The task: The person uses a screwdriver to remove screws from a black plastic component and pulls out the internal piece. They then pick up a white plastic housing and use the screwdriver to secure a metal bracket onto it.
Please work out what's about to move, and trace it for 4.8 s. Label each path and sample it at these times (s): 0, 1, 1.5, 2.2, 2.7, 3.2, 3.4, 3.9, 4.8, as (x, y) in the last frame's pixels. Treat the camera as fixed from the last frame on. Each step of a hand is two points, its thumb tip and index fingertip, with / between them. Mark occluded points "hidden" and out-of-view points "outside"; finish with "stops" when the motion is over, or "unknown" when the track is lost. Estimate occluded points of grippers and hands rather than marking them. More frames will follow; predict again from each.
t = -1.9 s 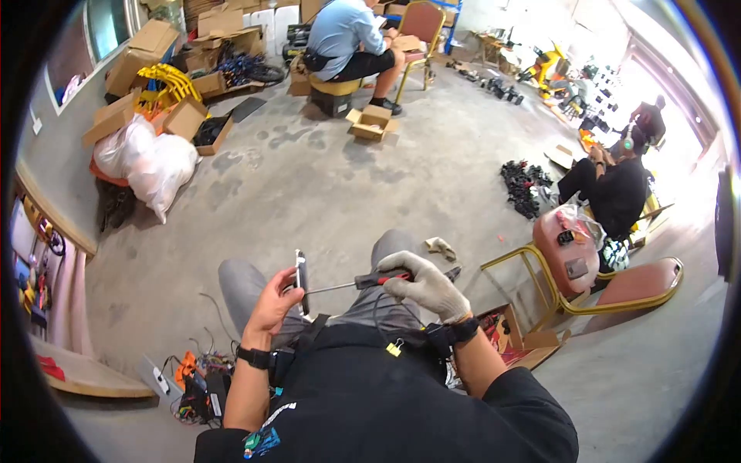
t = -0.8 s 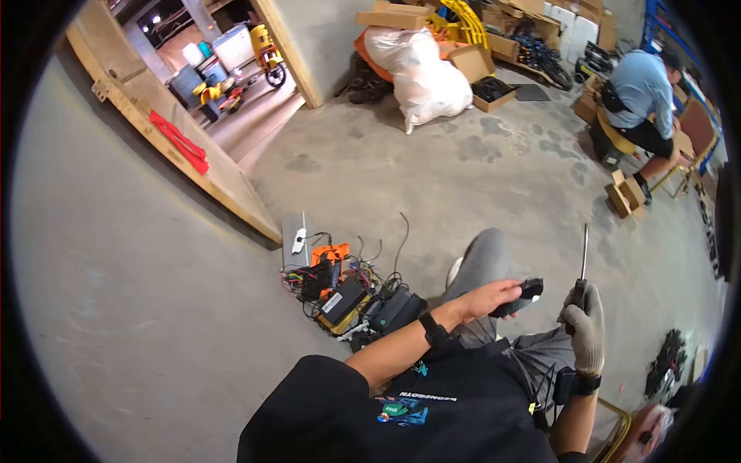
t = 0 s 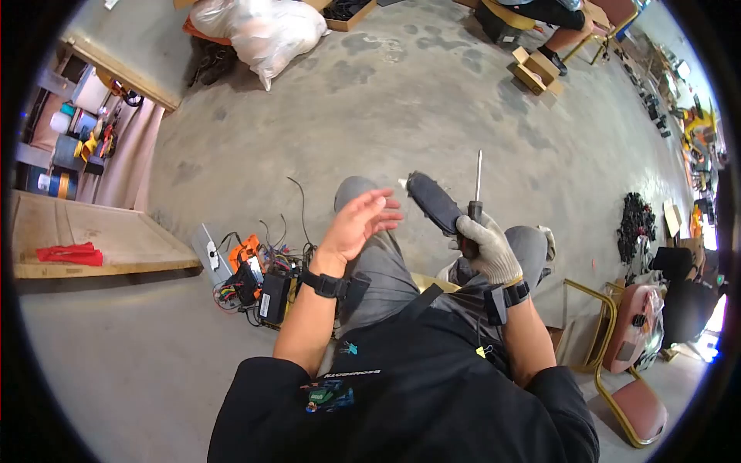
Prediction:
red and black screwdriver: (475, 206) (468, 208) (463, 201) (465, 200) (470, 186) (475, 240) (476, 246) stops
black oval display module with cable: (434, 203) (389, 191) (391, 183) (396, 181) (392, 189) (405, 196) stops
left hand: (385, 204)/(396, 195) (375, 176)/(398, 177) (386, 181)/(401, 181) (395, 179)/(408, 181) (402, 193)/(408, 180) (426, 206)/(415, 185) (431, 208)/(417, 189) (430, 206)/(420, 189) (430, 206)/(424, 181)
right hand: (460, 222)/(452, 219) (461, 213)/(463, 223) (461, 203)/(464, 215) (463, 203)/(466, 213) (475, 195)/(474, 196) (484, 259)/(482, 241) (485, 269)/(482, 252) (485, 271)/(484, 253) (491, 273)/(488, 255)

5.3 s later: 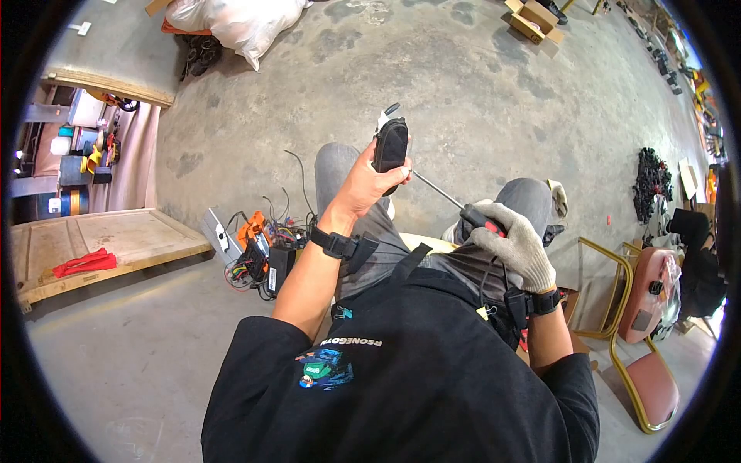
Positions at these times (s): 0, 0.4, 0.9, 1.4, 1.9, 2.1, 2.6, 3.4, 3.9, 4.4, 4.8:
red and black screwdriver: (464, 210) (465, 211) (470, 213) (472, 202) (490, 182) (488, 178) (487, 178) (486, 177) (482, 181) stops
black oval display module with cable: (390, 154) (393, 157) (397, 162) (392, 163) (386, 165) (395, 163) (401, 166) (404, 168) stops
left hand: (408, 169)/(407, 141) (409, 174)/(409, 150) (411, 182)/(414, 154) (410, 181)/(410, 154) (403, 178)/(405, 148) (405, 186)/(406, 150) (408, 192)/(405, 139) (406, 192)/(409, 137) stops
right hand: (476, 235)/(476, 212) (476, 236)/(476, 213) (491, 234)/(495, 204) (509, 205)/(510, 188) (526, 198)/(523, 184) (525, 197)/(525, 180) unknown

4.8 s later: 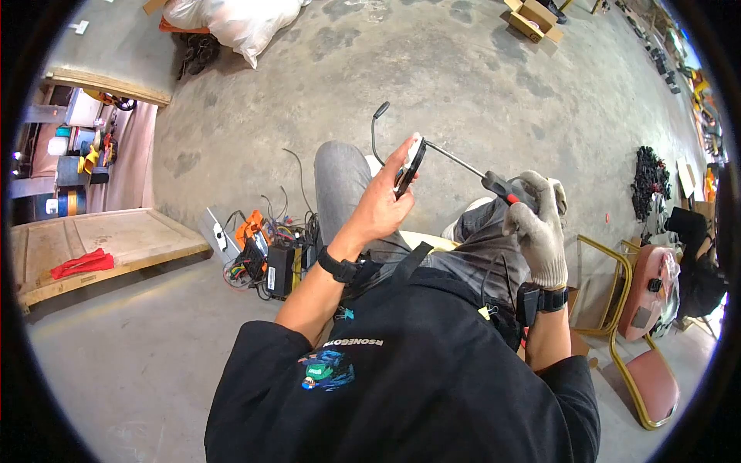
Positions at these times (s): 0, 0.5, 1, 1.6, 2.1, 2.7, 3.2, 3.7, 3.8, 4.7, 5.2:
red and black screwdriver: (485, 178) (484, 179) (484, 179) (481, 181) (481, 179) (481, 180) (488, 180) (487, 179) (486, 180) (488, 164) (453, 174)
black oval display module with cable: (409, 167) (408, 167) (409, 168) (409, 168) (408, 169) (410, 172) (429, 166) (431, 163) (432, 165) (345, 158) (306, 212)
left hand: (406, 194)/(415, 140) (407, 191)/(411, 138) (404, 194)/(413, 140) (403, 194)/(413, 141) (401, 194)/(412, 141) (402, 191)/(409, 143) (400, 195)/(409, 139) (400, 199)/(414, 142) (400, 199)/(414, 142) (291, 150)/(339, 137) (291, 218)/(294, 217)
right hand: (524, 197)/(524, 176) (523, 199)/(519, 179) (524, 194)/(522, 175) (519, 199)/(514, 181) (521, 193)/(515, 179) (517, 197)/(515, 178) (514, 200)/(510, 188) (518, 192)/(510, 180) (515, 194)/(507, 184) (515, 177)/(494, 183) (472, 172)/(461, 184)

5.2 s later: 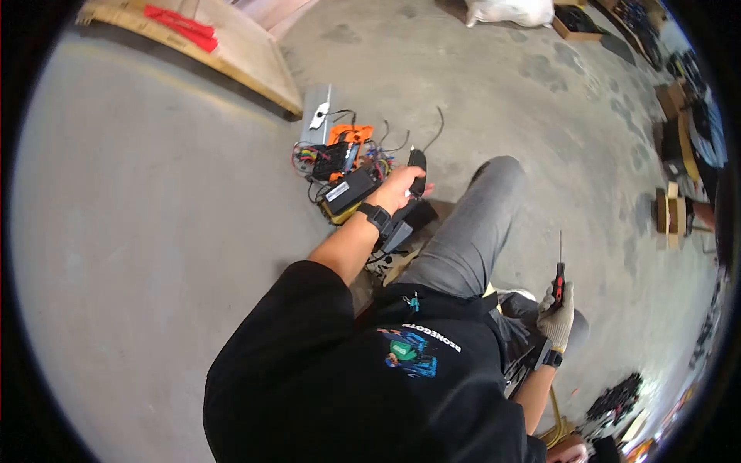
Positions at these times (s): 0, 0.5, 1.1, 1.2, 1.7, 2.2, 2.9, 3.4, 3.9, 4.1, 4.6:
red and black screwdriver: (560, 270) (550, 270) (548, 273) (547, 272) (535, 271) (532, 270) (531, 267) (535, 270) (553, 274) (562, 275) (581, 288)
black oval display module with cable: (417, 172) (319, 151) (305, 133) stops
white plastic housing with black face and cable: (359, 224) (359, 224) (359, 224) (359, 224) (363, 222) (364, 224) (384, 235) (420, 203) (518, 162) (539, 200) (545, 211)
left hand: (424, 172)/(424, 174) (327, 168)/(324, 169) (356, 226)/(357, 227) (357, 235)/(359, 235) (364, 240)/(359, 234) (359, 238)/(362, 229) (386, 245)/(388, 239) (422, 198)/(427, 196) (517, 156)/(524, 156) (539, 191)/(543, 197) (540, 213)/(548, 203)
right hand: (573, 282)/(558, 281) (563, 278)/(549, 281) (561, 279)/(547, 285) (560, 279)/(547, 285) (548, 278)/(536, 288) (542, 278)/(532, 289) (536, 273)/(527, 286) (541, 276)/(527, 286) (555, 284)/(540, 288) (563, 290)/(548, 287) (578, 309)/(575, 296)

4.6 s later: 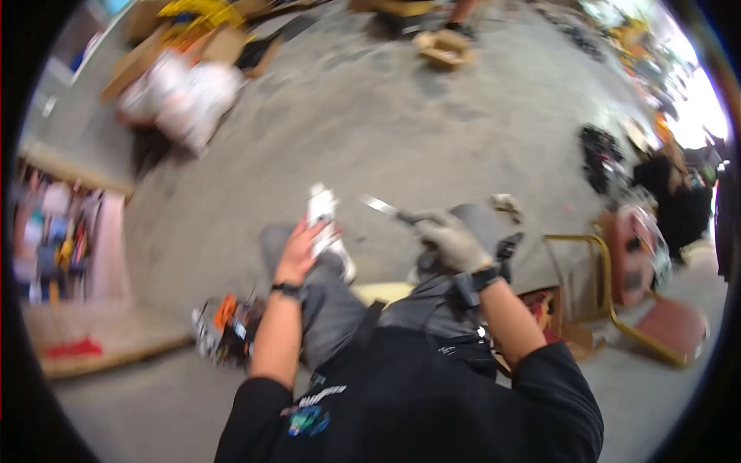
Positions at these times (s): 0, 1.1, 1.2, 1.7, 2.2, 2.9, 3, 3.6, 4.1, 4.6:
red and black screwdriver: (402, 215) (388, 225) (388, 226) (390, 226) (390, 230) (407, 233) (404, 235) (398, 238) stops
white plastic housing with black face and cable: (322, 219) (328, 230) (330, 233) (323, 235) (334, 242) (330, 239) (330, 238) (334, 239) (332, 236) (326, 232)
left hand: (321, 224)/(322, 209) (315, 220)/(329, 213) (323, 225)/(331, 219) (323, 225)/(328, 222) (329, 237)/(338, 228) (320, 236)/(328, 226) (315, 233)/(328, 226) (318, 234)/(335, 229) (314, 231)/(333, 226) (306, 230)/(323, 223)
right hand: (419, 227)/(411, 223) (411, 229)/(403, 226) (411, 230)/(403, 226) (410, 231)/(405, 228) (410, 237)/(404, 232) (428, 239)/(422, 233) (427, 240)/(421, 234) (420, 242)/(414, 237) stops

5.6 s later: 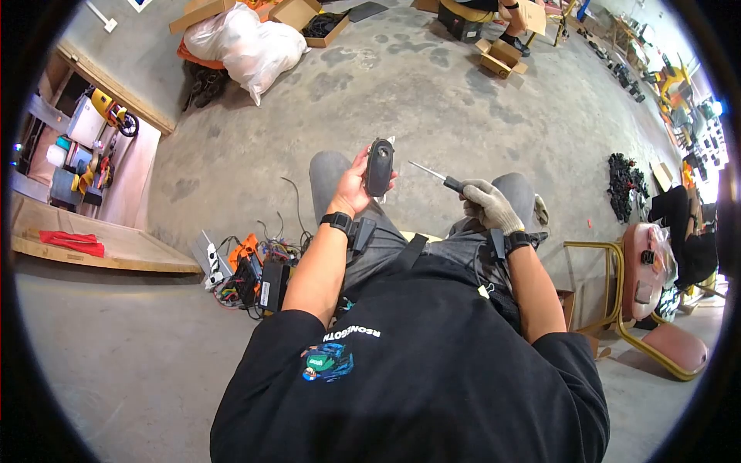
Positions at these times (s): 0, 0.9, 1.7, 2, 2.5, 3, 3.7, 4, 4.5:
red and black screwdriver: (448, 182) (456, 162) (458, 187) (456, 191) (448, 180) stops
white plastic housing with black face and cable: (379, 168) (389, 178) (389, 197) (397, 200) (393, 192) stops
left hand: (364, 155)/(373, 144) (384, 169)/(389, 161) (385, 187)/(390, 185) (396, 194)/(399, 188) (391, 187)/(396, 176) (392, 186)/(396, 172) (398, 192)/(399, 171) stops
right hand: (468, 186)/(462, 185) (480, 167)/(473, 164) (484, 185)/(478, 186) (477, 193)/(473, 192) (471, 181)/(465, 182) (471, 183)/(465, 183) (476, 179)/(473, 194) (477, 179)/(468, 183) (475, 179)/(466, 181)

